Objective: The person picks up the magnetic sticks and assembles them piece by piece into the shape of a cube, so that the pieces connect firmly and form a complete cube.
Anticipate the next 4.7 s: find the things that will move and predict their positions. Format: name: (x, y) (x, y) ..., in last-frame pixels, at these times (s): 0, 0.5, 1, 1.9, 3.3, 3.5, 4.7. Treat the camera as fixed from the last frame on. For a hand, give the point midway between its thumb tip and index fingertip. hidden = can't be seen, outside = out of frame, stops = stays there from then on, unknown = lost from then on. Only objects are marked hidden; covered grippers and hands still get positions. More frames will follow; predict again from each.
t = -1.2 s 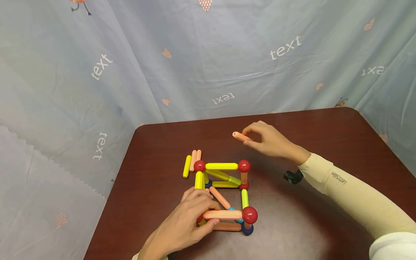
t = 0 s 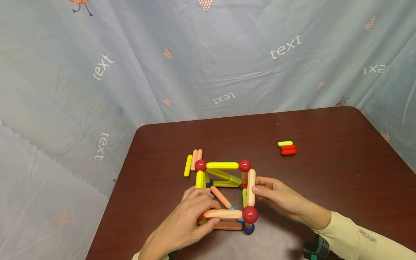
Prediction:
long yellow magnetic stick: (188, 165) (188, 165) (188, 165) (188, 165) (177, 159) (167, 152) (230, 177)
left hand: (211, 215) (211, 216) (212, 213) (192, 186) (167, 164) (160, 159) (215, 184)

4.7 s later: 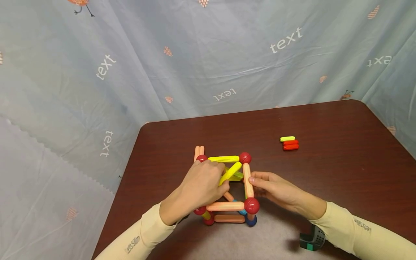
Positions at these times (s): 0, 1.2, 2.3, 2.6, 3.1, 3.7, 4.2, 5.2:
long peach magnetic stick: (248, 181) (247, 183) (244, 188) stops
short red magnetic stick: (291, 147) (291, 147) (291, 147) (290, 148) (288, 151) (269, 148) (227, 170) hidden
left hand: (215, 179) (197, 161) stops
right hand: (236, 181) (235, 181) (240, 176) (271, 152) (276, 152) (258, 151) (221, 169) (220, 186)

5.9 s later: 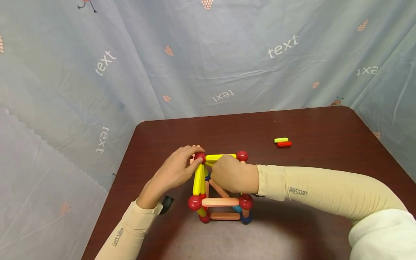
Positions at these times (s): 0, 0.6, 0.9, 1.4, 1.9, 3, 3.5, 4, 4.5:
long yellow magnetic stick: (231, 175) (231, 175) (219, 183) (218, 181) hidden (222, 173) stops
short red magnetic stick: hidden (224, 182) (222, 177) (223, 173) (223, 172) (206, 186) (208, 184) (209, 186) (209, 189)
left hand: (196, 157) (195, 158) (195, 158) (201, 171) (209, 179) (190, 192) (194, 191) (198, 191) (190, 162)

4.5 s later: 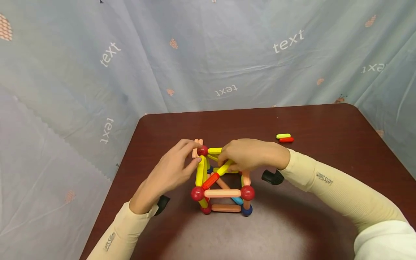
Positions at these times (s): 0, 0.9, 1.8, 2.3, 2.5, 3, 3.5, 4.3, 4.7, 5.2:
magnetic stick cube frame: (224, 181) (225, 181) (229, 171) (231, 157) (232, 154) (232, 151) stops
long peach magnetic stick: (246, 178) (246, 178) (250, 160) (252, 145) (252, 141) (252, 138) stops
long yellow magnetic stick: (225, 167) (230, 164) (233, 153) (236, 140) (236, 136) (237, 133) stops
short red magnetic stick: (211, 181) (211, 181) (216, 169) (220, 155) (221, 151) (222, 148) stops
long peach magnetic stick: (195, 149) (195, 149) (195, 149) (195, 149) (195, 149) (195, 149) (195, 149) (192, 148) (192, 150) (228, 169)
left hand: (193, 155) (194, 175) (199, 182) (204, 167) (205, 162) (204, 154) (183, 148) (179, 148) (178, 150) (208, 168)
right hand: (216, 172) (241, 148) (238, 142) (240, 129) (240, 125) (240, 122) stops

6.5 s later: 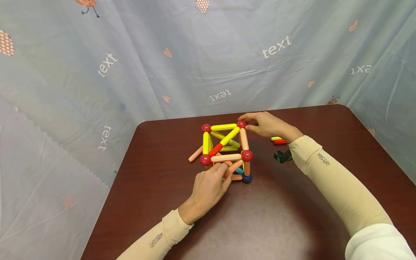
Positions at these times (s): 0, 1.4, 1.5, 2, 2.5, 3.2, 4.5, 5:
short red magnetic stick: (280, 142) (279, 142) (279, 142) (281, 146) (242, 170) (211, 189) hidden hidden
left hand: (220, 175) (200, 160) stops
right hand: (233, 125) (270, 142) (270, 143) (272, 146) (238, 168) (207, 184) (209, 176) (209, 174)

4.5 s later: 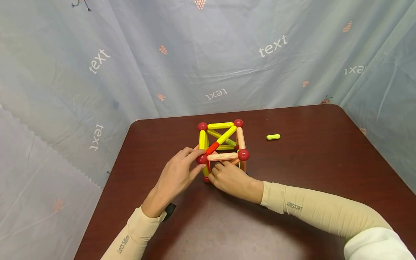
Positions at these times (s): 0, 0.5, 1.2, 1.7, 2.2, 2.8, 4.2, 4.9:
magnetic stick cube frame: (222, 152) (223, 150) (223, 150) (219, 151) (217, 152) (220, 145) (222, 141) (221, 141)
long peach magnetic stick: (240, 138) (240, 138) (240, 138) (240, 138) (237, 140) (234, 144) (221, 145) (221, 145)
short red magnetic stick: (213, 148) (213, 148) (213, 148) (213, 148) (207, 147) (207, 134) (213, 123) (213, 123)
short red magnetic stick: hidden hidden hidden (208, 173) (206, 172) (204, 155) hidden hidden
long peach magnetic stick: (235, 162) (235, 162) (235, 162) (228, 164) (223, 165) (213, 156) hidden hidden
long peach magnetic stick: (196, 147) (196, 147) (196, 147) (196, 147) (196, 147) (196, 147) (194, 153) (209, 164)
left hand: (196, 160) (197, 159) (197, 158) (193, 156) (190, 155) (188, 135) (181, 155) (193, 168)
right hand: (206, 176) (206, 174) (204, 171) (206, 163) (226, 128) (236, 135) (232, 147) (232, 147)

